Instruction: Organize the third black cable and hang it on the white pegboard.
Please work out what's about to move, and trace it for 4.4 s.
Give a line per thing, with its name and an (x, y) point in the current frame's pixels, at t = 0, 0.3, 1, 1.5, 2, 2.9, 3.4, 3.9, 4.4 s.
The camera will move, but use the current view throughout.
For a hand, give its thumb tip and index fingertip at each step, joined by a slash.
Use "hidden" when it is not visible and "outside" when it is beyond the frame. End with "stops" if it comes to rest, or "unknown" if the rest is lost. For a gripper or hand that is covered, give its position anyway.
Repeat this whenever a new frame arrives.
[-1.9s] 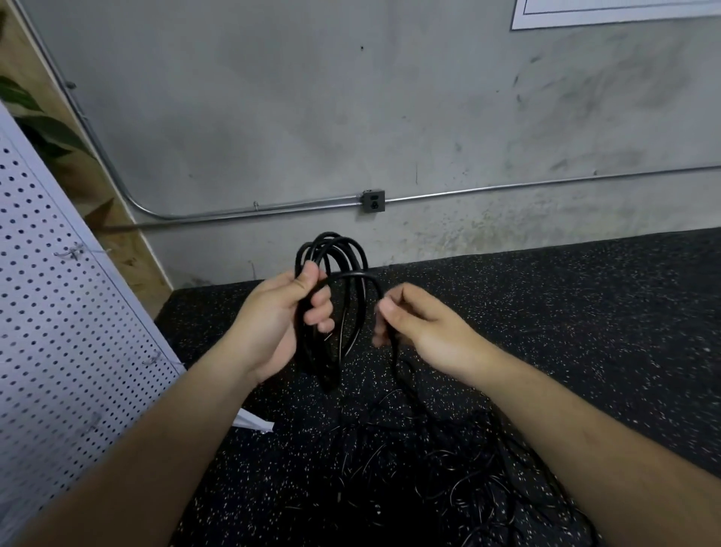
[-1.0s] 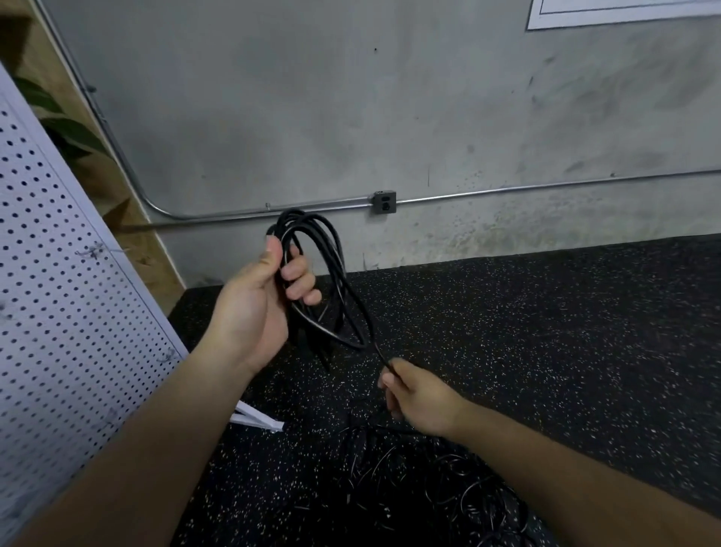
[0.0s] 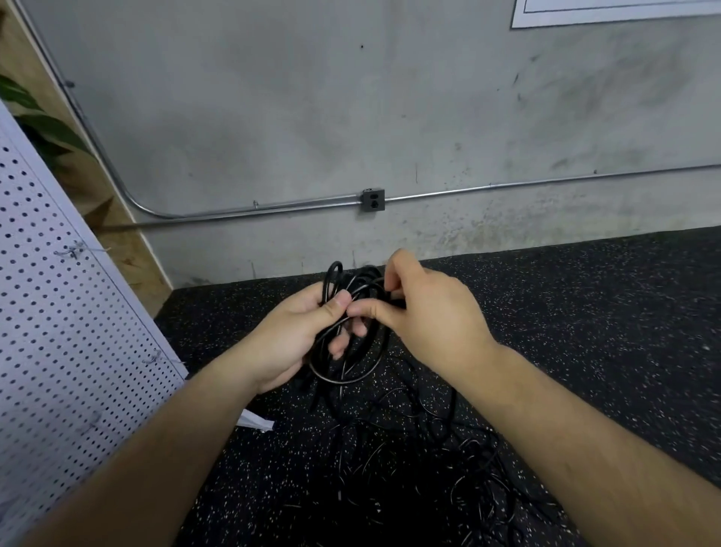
black power cable: (351, 321) (330, 288) (326, 319) (349, 322) (354, 320) (277, 272) (292, 280) (358, 313) (331, 303)
left hand: (349, 296)/(354, 312) (316, 262)/(323, 271) (321, 286)/(329, 294) (331, 281)/(340, 295) (334, 270)/(342, 292) (238, 231)/(246, 258) (281, 247)/(279, 263) (364, 292)/(362, 295) (320, 256)/(317, 283)
right hand: (348, 309)/(391, 285) (387, 303)/(395, 308) (389, 289)/(383, 279) (358, 287)/(361, 264) (370, 273)/(367, 297) (361, 385)/(360, 396) (353, 376)/(333, 364) (331, 342)/(370, 338) (381, 326)/(387, 334)

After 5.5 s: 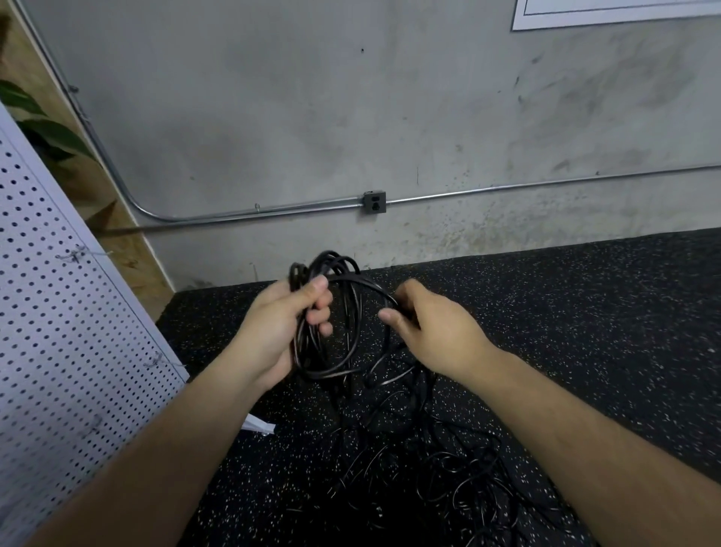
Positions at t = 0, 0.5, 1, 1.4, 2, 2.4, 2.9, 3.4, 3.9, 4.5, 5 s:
black power cable: (329, 314) (310, 293) (280, 264) (304, 281) (283, 275) (301, 291) (318, 287) (301, 291) (311, 302) (360, 331) (352, 318)
left hand: (327, 283)/(326, 287) (301, 262)/(299, 267) (254, 230)/(255, 238) (282, 247)/(279, 258) (260, 244)/(256, 255) (278, 262)/(284, 269) (304, 267)/(308, 275) (286, 264)/(282, 272) (302, 270)/(302, 281) (374, 304)/(372, 304) (345, 301)/(350, 298)
right hand: (379, 313)/(395, 301) (363, 350)/(371, 325) (380, 472)/(393, 454) (342, 360)/(345, 336) (340, 354)/(333, 401) (384, 298)/(382, 290) (348, 356)/(366, 384) (349, 356)/(359, 351) (381, 372)/(364, 373) (344, 342)/(393, 313) (419, 303)/(413, 294)

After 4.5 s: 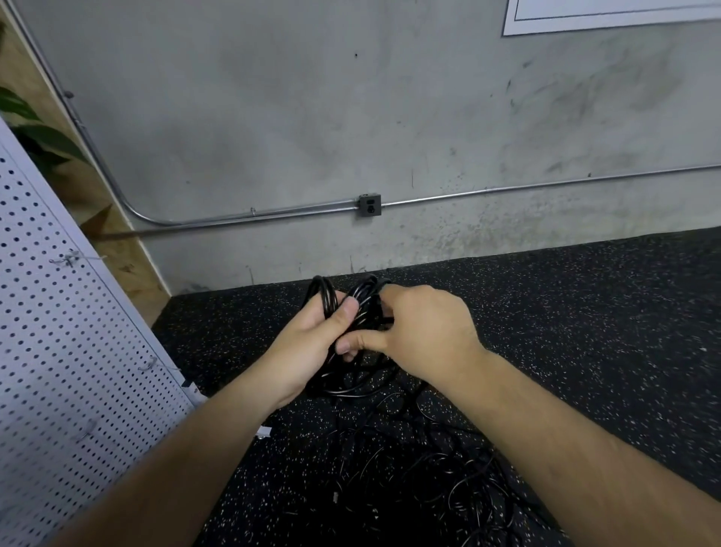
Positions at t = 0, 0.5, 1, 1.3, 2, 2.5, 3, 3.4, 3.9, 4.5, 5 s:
black power cable: (351, 333) (343, 319) (365, 350) (352, 359) (340, 321) (356, 316) (357, 324) (369, 335) (369, 343) (347, 336) (340, 339)
left hand: (364, 305)/(364, 306) (336, 303)/(341, 300) (367, 342)/(368, 331) (356, 343)/(356, 331) (323, 288)/(317, 286) (357, 314)/(344, 279) (341, 314)/(359, 285) (342, 327)/(346, 293) (327, 333)/(340, 321) (316, 343)/(322, 335) (328, 367)/(332, 355)
right hand: (335, 344)/(384, 314) (409, 304)/(404, 296) (360, 314)/(359, 257) (371, 347)/(349, 306) (348, 298)/(353, 293) (366, 271)/(373, 282) (377, 302)/(399, 217) (364, 330)/(365, 315) (369, 333)/(392, 331) (358, 310)/(362, 301) (361, 290)/(357, 276)

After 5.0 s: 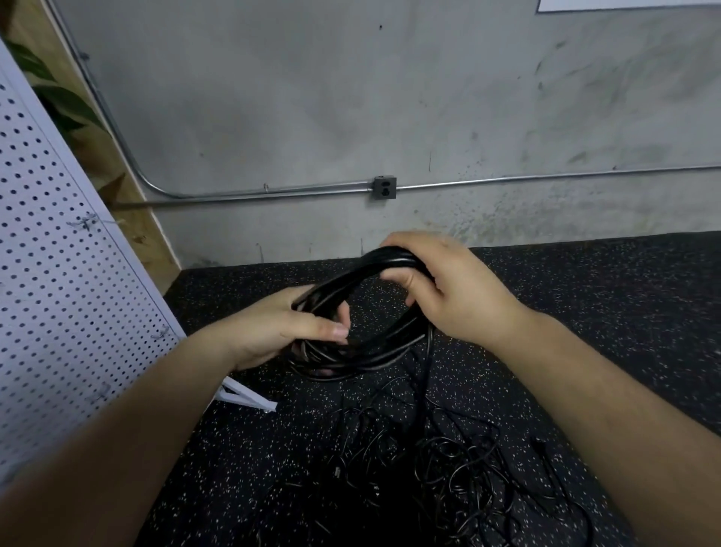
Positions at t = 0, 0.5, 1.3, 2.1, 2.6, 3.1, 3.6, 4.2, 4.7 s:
black power cable: (360, 314) (366, 338) (300, 239) (313, 270) (339, 271) (339, 272) (328, 275) (340, 280) (355, 282)
left hand: (348, 341)/(350, 330) (372, 315)/(379, 326) (278, 224)/(276, 232) (320, 256)/(327, 253) (344, 271)/(353, 261) (345, 267)/(352, 267) (331, 258)/(337, 255) (344, 266)/(352, 261) (363, 278)/(372, 270)
right hand: (385, 264)/(381, 251) (383, 290)/(352, 272) (377, 361)/(377, 371) (380, 323)/(360, 299) (376, 299)/(365, 260) (388, 287)/(388, 259) (437, 276)/(413, 292) (441, 263)/(427, 258) (387, 326)/(354, 324)

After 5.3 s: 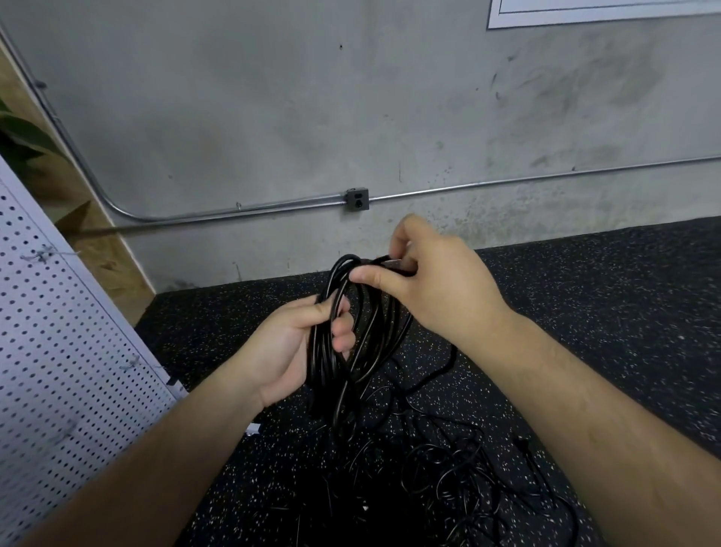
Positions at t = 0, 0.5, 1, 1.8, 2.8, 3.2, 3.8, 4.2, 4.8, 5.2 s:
black power cable: (355, 333) (344, 318) (285, 291) (285, 277) (329, 315) (311, 301) (278, 283) (302, 292) (353, 361) (359, 359)
left hand: (349, 303)/(349, 308) (331, 280)/(332, 292) (251, 250)/(263, 259) (303, 272)/(323, 269) (317, 286)/(333, 301) (292, 268)/(298, 277) (276, 266)/(282, 269) (316, 295)/(321, 291) (362, 386)/(374, 352) (357, 365)/(358, 339)
right hand: (352, 272)/(394, 262) (396, 256)/(409, 274) (356, 341)/(350, 365) (341, 362)/(339, 365) (386, 271)/(381, 272) (367, 302)/(374, 315) (352, 374)/(351, 378) (319, 356)/(337, 343) (346, 376)/(317, 298) (366, 333)/(367, 328)

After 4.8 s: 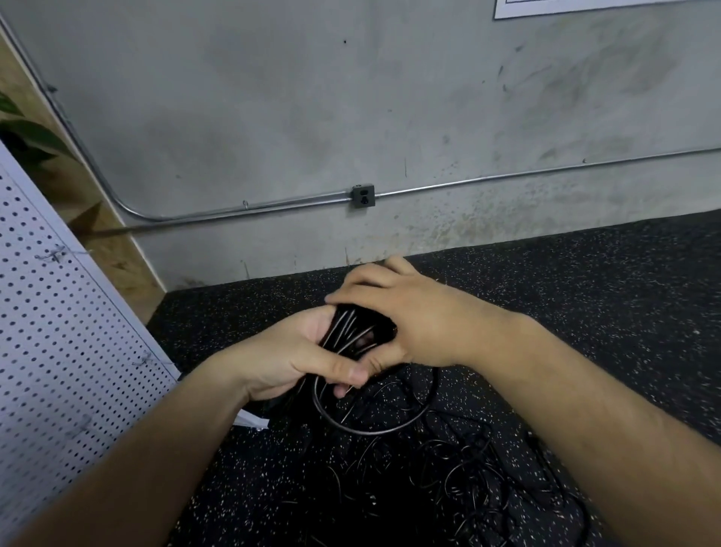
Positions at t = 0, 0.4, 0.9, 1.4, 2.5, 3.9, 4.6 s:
black power cable: (358, 355) (365, 354) (355, 351) (379, 370) (294, 333) outside outside
left hand: (368, 380)/(380, 346) (363, 360)/(364, 334) (326, 338)/(322, 335) (360, 349)/(355, 331) (296, 302)/(219, 236) outside outside
right hand: (352, 370)/(322, 293) (372, 328)/(373, 323) (367, 338)/(372, 332) (378, 342)/(366, 336) (306, 311)/(306, 303) outside outside

